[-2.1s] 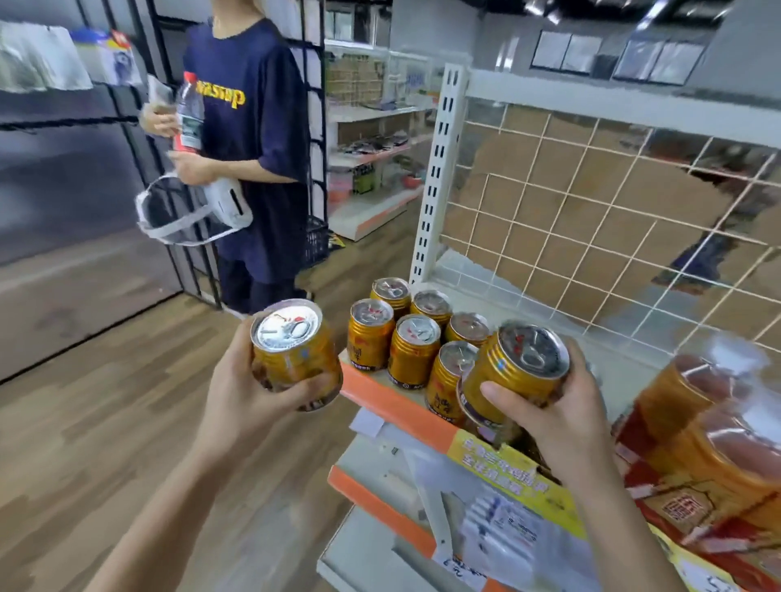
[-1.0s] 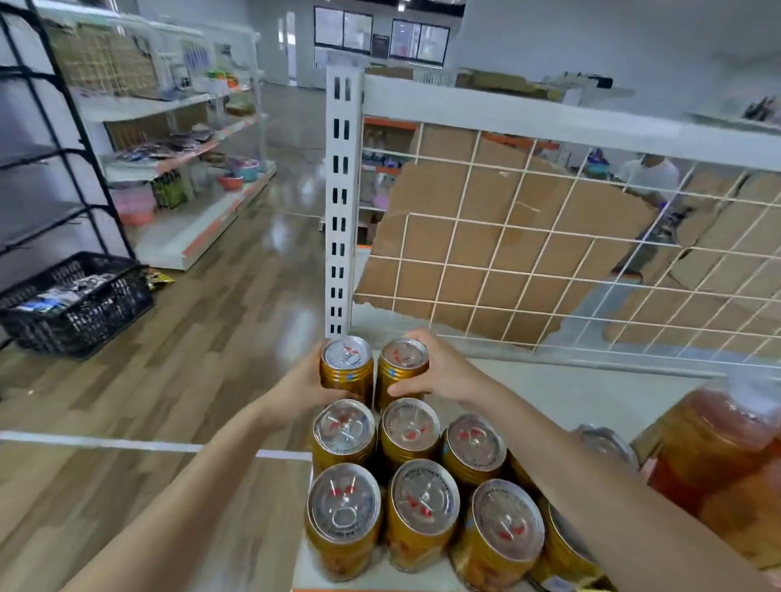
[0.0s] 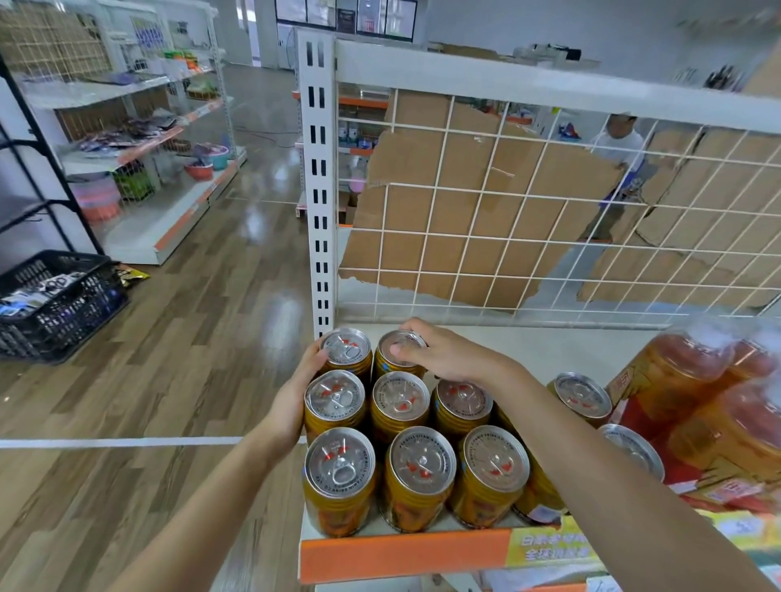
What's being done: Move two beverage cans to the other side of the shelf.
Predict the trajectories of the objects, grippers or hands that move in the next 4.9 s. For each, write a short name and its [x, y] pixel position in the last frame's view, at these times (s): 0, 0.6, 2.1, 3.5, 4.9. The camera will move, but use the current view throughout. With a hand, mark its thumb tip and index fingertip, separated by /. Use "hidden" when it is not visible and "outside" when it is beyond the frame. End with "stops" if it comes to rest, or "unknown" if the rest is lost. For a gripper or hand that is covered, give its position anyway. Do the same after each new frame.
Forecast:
left hand: [336, 353]/[346, 339] [390, 403]/[384, 357] outside outside outside
right hand: [388, 345]/[395, 331] [573, 420]/[575, 369] outside outside outside

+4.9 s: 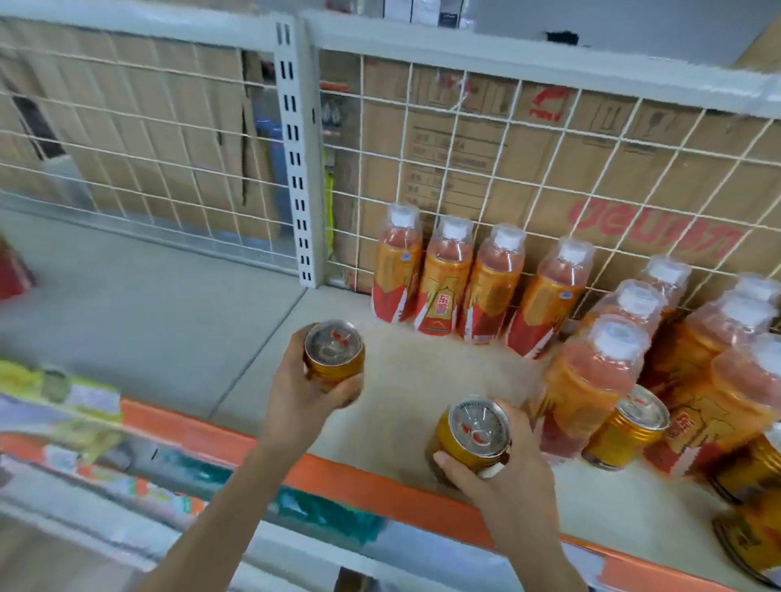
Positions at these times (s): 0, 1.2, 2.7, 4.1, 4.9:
gold beverage can: [333, 356] outside outside outside outside
gold beverage can: [470, 439] outside outside outside outside
left hand: [367, 381]/[331, 330] outside outside outside outside
right hand: [429, 464]/[475, 407] outside outside outside outside

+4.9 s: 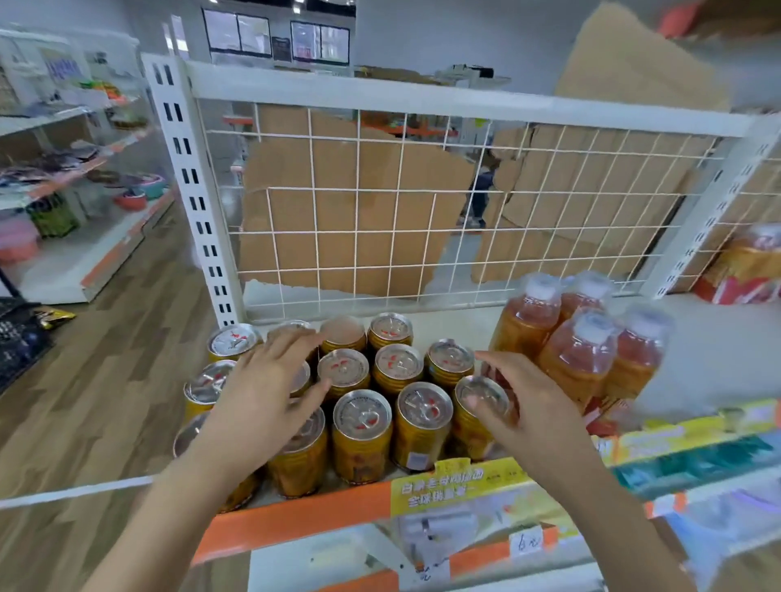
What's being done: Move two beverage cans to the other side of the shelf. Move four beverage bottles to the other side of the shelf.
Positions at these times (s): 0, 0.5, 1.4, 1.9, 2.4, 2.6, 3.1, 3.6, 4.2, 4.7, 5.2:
left hand: [332, 378]/[330, 342] [417, 437]/[401, 393] outside outside outside outside outside outside outside outside outside
right hand: [466, 395]/[466, 356] [696, 516]/[682, 455] outside outside outside outside outside outside outside outside outside

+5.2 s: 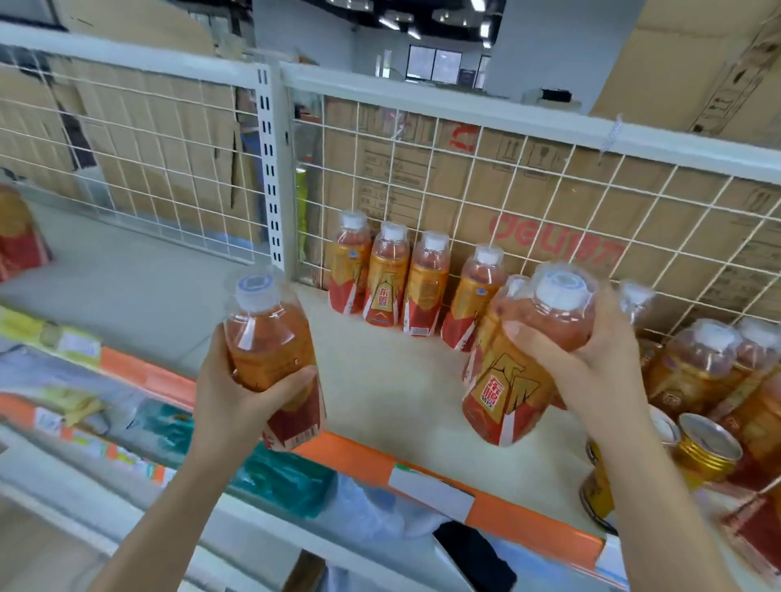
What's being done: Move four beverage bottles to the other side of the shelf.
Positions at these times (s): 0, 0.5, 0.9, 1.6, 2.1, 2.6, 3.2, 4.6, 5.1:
orange drink bottle with clear cap: [273, 360] outside outside outside [12, 246] outside outside stops
orange drink bottle with clear cap: [527, 356] [208, 404] [72, 368] [82, 234] [64, 222] [46, 229] [41, 227] [34, 212] [34, 212]
left hand: [310, 381]/[268, 322] outside outside [10, 246]/outside [35, 243]/outside [11, 241]/outside outside outside [162, 379]/[201, 346]
right hand: [498, 323]/[550, 269] [130, 388]/[198, 317] outside/[42, 290] [23, 212]/[57, 186] [5, 196]/[36, 173] [8, 213]/[38, 204] [1, 213]/[30, 205] [117, 449]/[186, 412] [372, 550]/[413, 506]

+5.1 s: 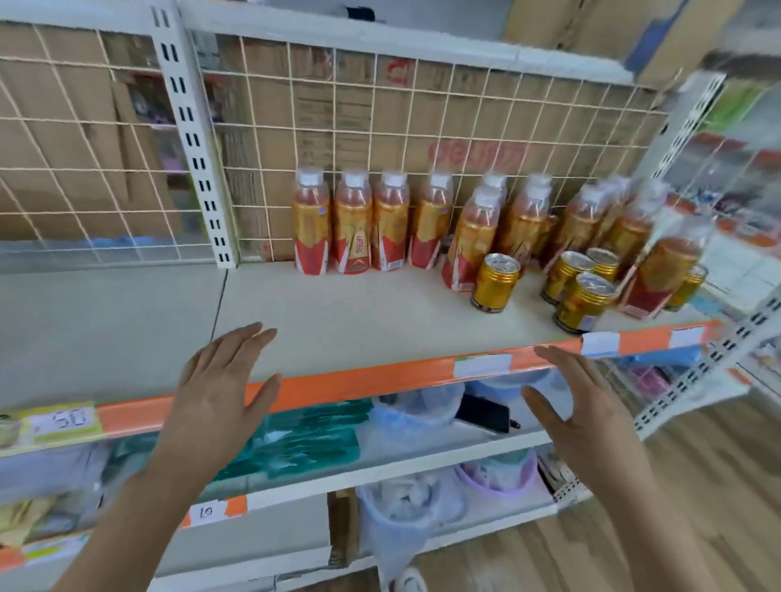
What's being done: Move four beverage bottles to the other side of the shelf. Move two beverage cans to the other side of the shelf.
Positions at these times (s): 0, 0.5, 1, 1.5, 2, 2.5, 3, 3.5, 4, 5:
orange drink bottle with clear cap: [311, 222] [311, 222] [312, 221] [290, 246] [189, 301] outside outside outside outside outside
orange drink bottle with clear cap: [471, 239] [471, 239] [472, 236] [434, 242] [321, 259] [122, 280] outside outside outside outside
left hand: [278, 374]/[271, 338] [340, 270]/[319, 242] [340, 223]/[300, 212] [316, 252]/[277, 232] [219, 309]/[174, 289] outside outside outside outside [293, 373]/[285, 333]
right hand: [524, 390]/[533, 353] [514, 262]/[524, 230] [459, 226]/[481, 200] [423, 234]/[434, 200] [302, 255]/[311, 213] [73, 275]/[102, 230] outside outside outside [536, 362]/[544, 328]

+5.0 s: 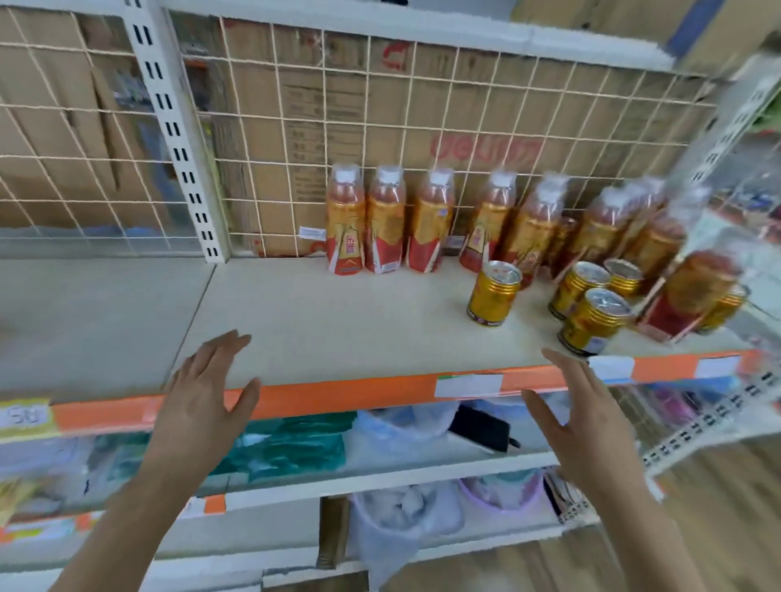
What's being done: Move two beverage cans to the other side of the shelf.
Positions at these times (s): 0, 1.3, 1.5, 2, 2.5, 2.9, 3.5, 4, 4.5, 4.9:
gold beverage can: [494, 293] [496, 292] [487, 290] [351, 363] outside hidden hidden hidden outside outside
gold beverage can: [594, 321] [589, 327] [594, 317] [496, 298] [253, 360] outside outside outside outside outside
left hand: [251, 384]/[245, 341] [517, 309]/[494, 267] [510, 302]/[482, 262] [396, 357]/[333, 332] outside unknown
right hand: [522, 393]/[537, 353] [571, 331]/[603, 297] [588, 321]/[605, 287] [503, 312]/[497, 260] [232, 406]/[234, 326] outside outside outside outside outside

